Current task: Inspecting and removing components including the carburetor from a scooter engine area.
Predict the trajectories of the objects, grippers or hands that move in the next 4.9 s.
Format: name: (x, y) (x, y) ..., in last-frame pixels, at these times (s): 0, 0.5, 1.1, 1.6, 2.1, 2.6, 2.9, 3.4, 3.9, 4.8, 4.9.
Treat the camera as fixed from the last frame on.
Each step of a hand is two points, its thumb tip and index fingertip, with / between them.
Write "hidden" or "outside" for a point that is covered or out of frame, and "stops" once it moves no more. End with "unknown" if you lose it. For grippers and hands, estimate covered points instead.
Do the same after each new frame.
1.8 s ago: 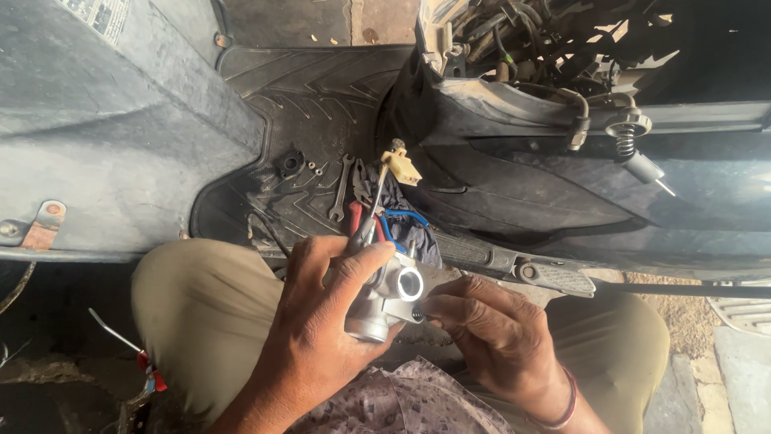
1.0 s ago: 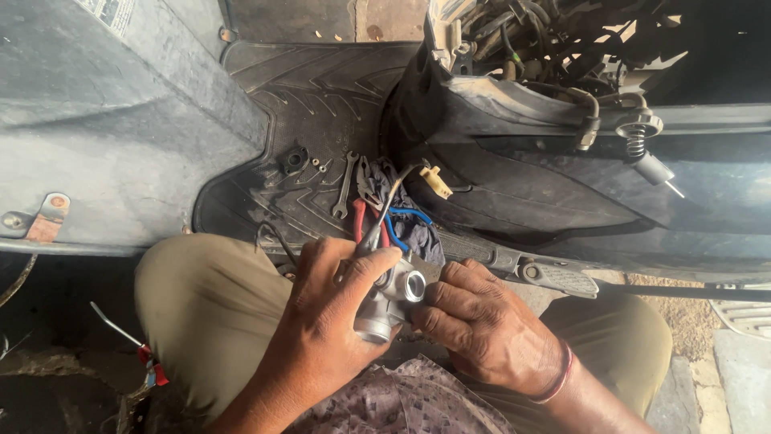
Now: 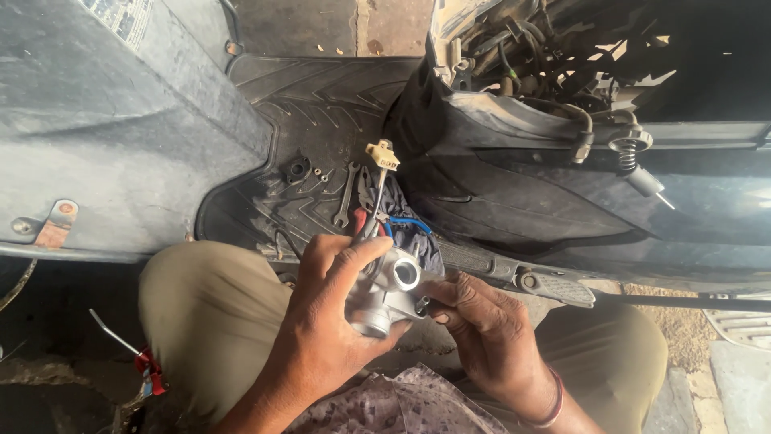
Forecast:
small screw with spring: (424, 306) (459, 300) (432, 315) (430, 313) (427, 318) (424, 316) (424, 317) hidden hidden hidden hidden
left hand: (403, 326)/(384, 242) (405, 327)/(384, 244) (404, 319)/(393, 246) (403, 316)/(393, 246) (399, 313)/(399, 251) (403, 324)/(394, 246) (402, 329)/(393, 247) (400, 326)/(391, 249) (402, 329)/(391, 245) stops
right hand: (432, 309)/(424, 284) (464, 302)/(460, 294) (446, 330)/(469, 311) (436, 324)/(480, 312) (440, 321)/(446, 315) (430, 322)/(435, 304) (434, 316)/(437, 309) (423, 318)/(426, 307) (440, 322)/(427, 306) (435, 314)/(418, 292) (428, 313)/(416, 285)

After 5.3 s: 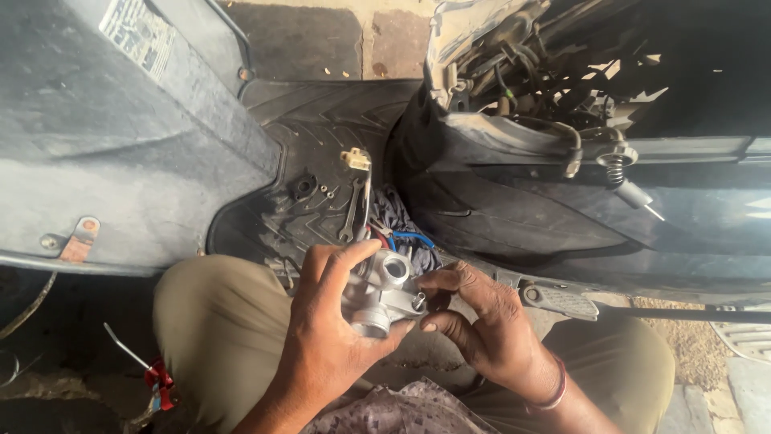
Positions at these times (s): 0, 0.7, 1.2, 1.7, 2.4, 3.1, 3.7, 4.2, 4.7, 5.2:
silver carburetor: (382, 292) (483, 253) (482, 235) (489, 222) (644, 68) (580, 7) (544, 32) (536, 37) (533, 44) (529, 54)
cable with metal elbow fitting: (575, 156) (575, 156) (575, 156) (536, 127) (506, 50) (488, 15) (480, 14) (482, 15) (483, 19) (488, 21)
left hand: (410, 322)/(378, 241) (492, 321)/(427, 213) (532, 137)/(566, 102) (525, 126)/(540, 124) (486, 61)/(499, 44) (470, 29)/(479, 13) (467, 34)/(477, 10) (471, 32)/(480, 12) (478, 34)/(485, 19) (482, 34)/(488, 16)
right hand: (421, 326)/(422, 282) (533, 277)/(489, 218) (541, 246)/(489, 226) (557, 226)/(488, 198) outside/(625, 43) outside outside outside/(534, 8) outside/(525, 10) (563, 22)/(520, 19)

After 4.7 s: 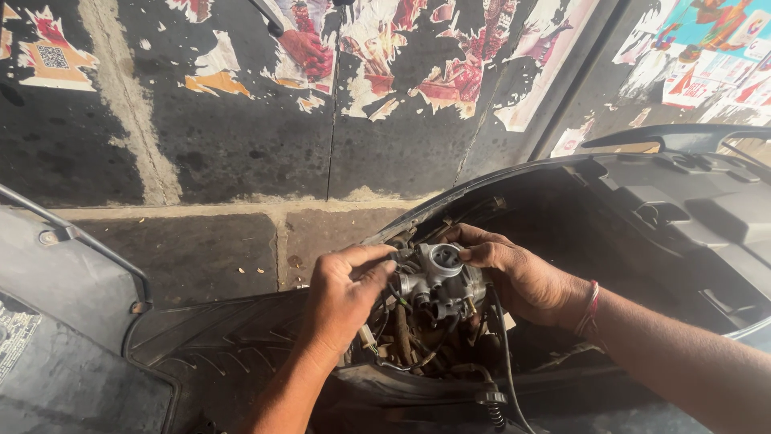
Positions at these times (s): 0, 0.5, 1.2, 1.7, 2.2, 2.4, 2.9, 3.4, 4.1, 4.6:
silver carburetor: (440, 278) (438, 285) (429, 296) (431, 293) (428, 293) (426, 296) (422, 296) stops
left hand: (395, 266)/(398, 251) (399, 267)/(400, 251) (393, 270)/(402, 260) (387, 272)/(404, 255) (396, 270)/(409, 256) (398, 263)/(408, 256) (400, 261)/(401, 271) (398, 270)/(399, 263) (383, 277)/(393, 257) (389, 265)/(395, 255)
right hand: (462, 256)/(427, 246) (458, 273)/(425, 252) (447, 300)/(415, 258) (451, 289)/(417, 261) (447, 291)/(417, 258) (444, 297)/(412, 258) (438, 300)/(410, 255) stops

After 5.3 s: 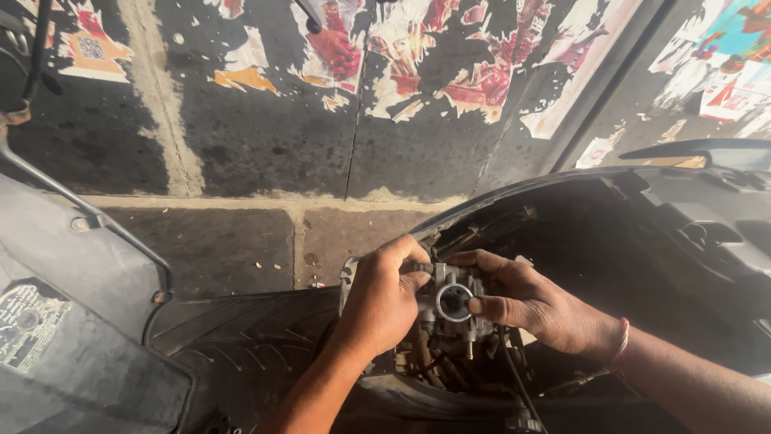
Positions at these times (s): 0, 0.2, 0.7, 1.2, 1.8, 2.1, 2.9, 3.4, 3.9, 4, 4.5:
left hand: (425, 272)/(425, 267) (426, 274)/(426, 266) (409, 275)/(417, 273) (417, 286)/(418, 283) (398, 274)/(407, 258) (409, 275)/(413, 271) (409, 270)/(398, 279) (342, 308)/(343, 313) (360, 307)/(362, 312) (371, 294)/(371, 299) (425, 270)/(418, 266)

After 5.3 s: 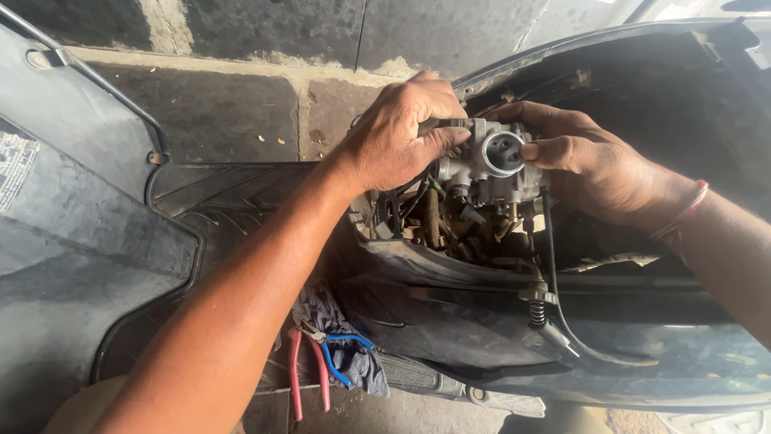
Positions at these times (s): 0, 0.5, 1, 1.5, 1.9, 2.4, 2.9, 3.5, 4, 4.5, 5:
silver carburetor: (494, 164) (495, 156) (460, 142) (369, 159) (399, 174) (391, 160) (407, 166) (416, 143) (419, 136) (420, 141) (433, 152)
red-handled pliers: (305, 351) (305, 351) (305, 351) (305, 351) (313, 341) (342, 354) (424, 280) (565, 152) (542, 161) (537, 157) (529, 155)
left hand: (472, 135)/(466, 126) (451, 124)/(439, 141) (464, 98)/(467, 114) (366, 202)/(372, 173) (395, 219)/(414, 120) (383, 197)/(416, 114) (406, 185)/(430, 117) (423, 128)/(436, 125) (415, 116)/(435, 117) (412, 124)/(428, 127) (439, 159)/(439, 128)
right hand: (529, 158)/(481, 124) (535, 129)/(486, 116) (595, 112)/(520, 144) (292, 430)/(326, 346) (300, 390)/(309, 326) (362, 363)/(344, 343) unknown

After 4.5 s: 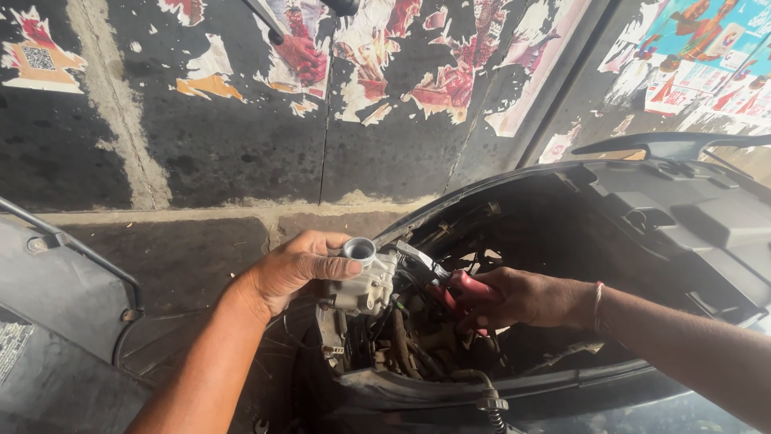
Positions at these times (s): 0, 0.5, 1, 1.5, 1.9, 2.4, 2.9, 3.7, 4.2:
silver carburetor: (361, 277) (371, 286) (368, 287) (369, 295) (377, 299) (384, 298) (390, 304) (375, 286) (388, 304)
red-handled pliers: (447, 280) (441, 278) (443, 281) (444, 288) (442, 291) (448, 292) (467, 314) outside outside
left hand: (352, 270)/(368, 262) (374, 295)/(376, 263) (367, 298)/(373, 262) (379, 322)/(376, 258) (396, 335)/(374, 257) (404, 330)/(376, 246) (395, 337)/(393, 279) (386, 287)/(374, 277) (405, 307)/(388, 296)
right hand: (476, 317)/(447, 298) (465, 316)/(443, 304) (472, 316)/(449, 299) (469, 324)/(470, 310) (474, 324)/(447, 286) (473, 313)/(456, 288) (494, 315)/(473, 303) outside outside

